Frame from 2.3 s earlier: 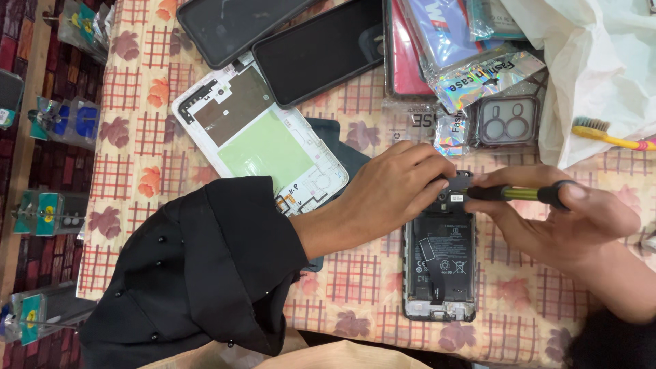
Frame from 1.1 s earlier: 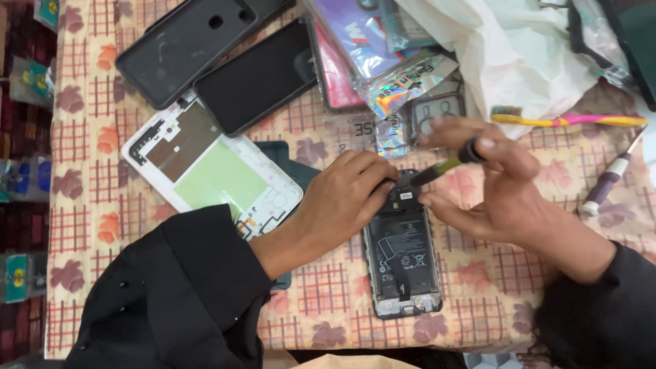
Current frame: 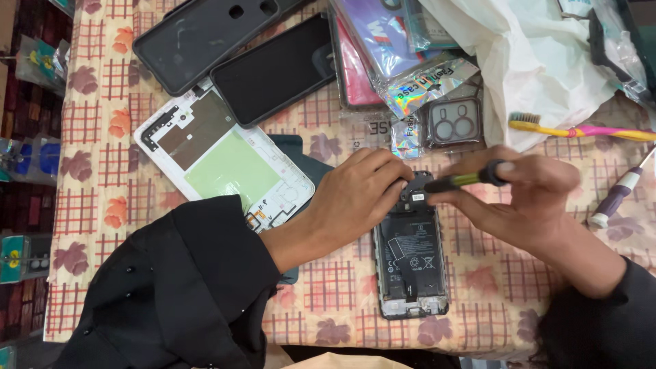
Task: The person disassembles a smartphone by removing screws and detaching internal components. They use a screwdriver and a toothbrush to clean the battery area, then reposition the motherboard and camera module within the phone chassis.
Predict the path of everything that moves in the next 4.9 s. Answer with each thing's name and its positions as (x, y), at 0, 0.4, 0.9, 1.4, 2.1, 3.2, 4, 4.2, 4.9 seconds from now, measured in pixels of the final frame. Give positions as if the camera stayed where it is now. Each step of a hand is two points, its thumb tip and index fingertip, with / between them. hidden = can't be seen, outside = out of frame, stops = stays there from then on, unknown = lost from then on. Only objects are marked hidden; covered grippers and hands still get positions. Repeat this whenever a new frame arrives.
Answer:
green and black precision screwdriver: (464, 179) (445, 205) (454, 183) (474, 205) (465, 195) (541, 158) (472, 187) (477, 180) (472, 193)
left hand: (399, 187)/(402, 178) (395, 201)/(405, 165) (390, 213)/(408, 164) (389, 219)/(407, 165) (391, 219)/(407, 162) (387, 220)/(409, 168) (391, 216)/(399, 159) (396, 215)/(403, 167) (395, 215)/(399, 174)
right hand: (439, 195)/(502, 163) (442, 205)/(458, 196) (431, 196)/(466, 167) (500, 198)/(444, 191) (451, 200)/(440, 186) (486, 168)/(626, 135) (452, 210)/(463, 181) (444, 200)/(496, 180) (495, 205)/(448, 185)

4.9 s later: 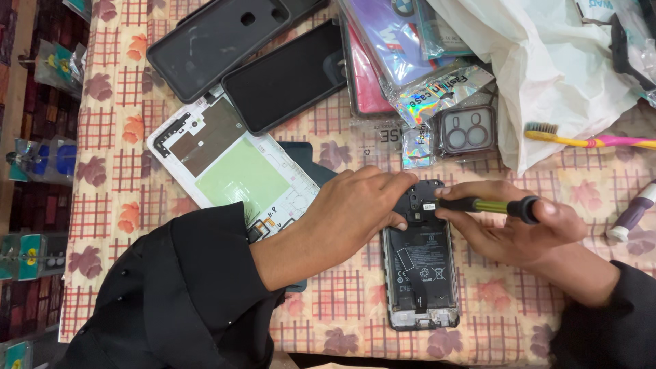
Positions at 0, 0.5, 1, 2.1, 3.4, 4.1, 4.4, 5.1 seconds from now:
green and black precision screwdriver: (486, 205) (467, 202) (465, 188) (468, 200) (495, 186) (551, 185) (550, 184) (531, 185)
black plastic motherboard cover: (419, 202) (419, 202) (419, 202) (426, 193) (425, 197) (432, 198) (434, 188) (336, 133)
left hand: (405, 226)/(410, 184) (403, 228)/(416, 168) (402, 227)/(417, 170) (393, 216)/(423, 176) (399, 211)/(429, 176) (405, 195)/(418, 180) (408, 190)/(428, 172) (330, 138)/(338, 118)
right hand: (510, 220)/(461, 195) (456, 215)/(494, 201) (452, 209)/(501, 179) (445, 213)/(499, 189) (471, 193)/(546, 163) (509, 192)/(556, 164) (509, 194)/(562, 167) (492, 188)/(595, 174)

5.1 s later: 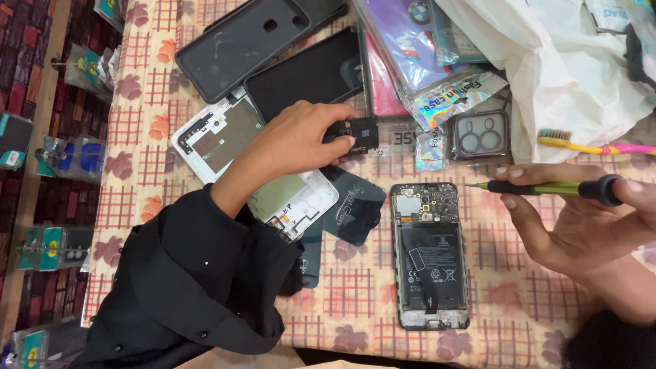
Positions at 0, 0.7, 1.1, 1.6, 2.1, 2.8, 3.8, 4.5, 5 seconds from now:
green and black precision screwdriver: (546, 189) (528, 189) (512, 141) (453, 107) (479, 185) (526, 191) (500, 241) (499, 244) (483, 246)
black plastic motherboard cover: (354, 135) (358, 142) (370, 173) (354, 157) (359, 145) (351, 161) (335, 157) stops
left hand: (349, 140)/(357, 121) (353, 145)/(360, 129) (350, 173)/(363, 171) (346, 154)/(352, 156) (345, 153)/(355, 137) (362, 174)/(351, 144) (398, 255)/(421, 196) (399, 256)/(419, 189) (399, 258)/(420, 190)
right hand: (507, 192)/(612, 176) (495, 192)/(583, 170) (487, 155)/(571, 108) (436, 127)/(493, 74) (489, 202)/(468, 169) (481, 199)/(464, 201) (495, 240)/(472, 232) (498, 252)/(484, 254) (487, 257)/(476, 251)

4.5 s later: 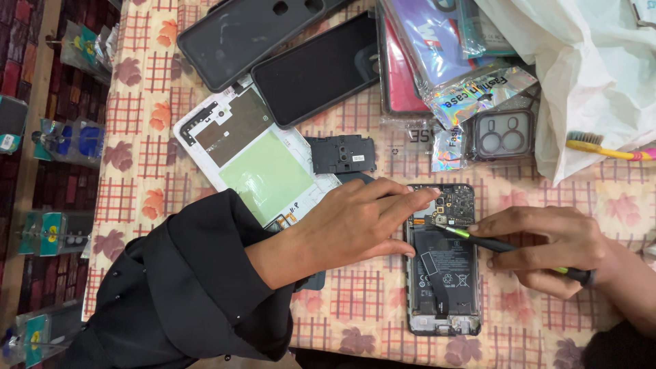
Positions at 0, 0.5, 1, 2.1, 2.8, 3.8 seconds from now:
green and black precision screwdriver: (516, 251) (499, 252) (545, 256) (521, 218) (468, 184) (458, 229)
left hand: (409, 260)/(434, 192) (409, 262)/(436, 192) (407, 255)/(422, 218) (409, 258)/(411, 232) (404, 255)/(426, 186) (413, 275)/(425, 177)
right hand: (514, 259)/(499, 261) (502, 264)/(491, 257) (548, 260)/(518, 250) (492, 230)/(487, 227) (452, 217)/(452, 194) (442, 239)/(435, 240)

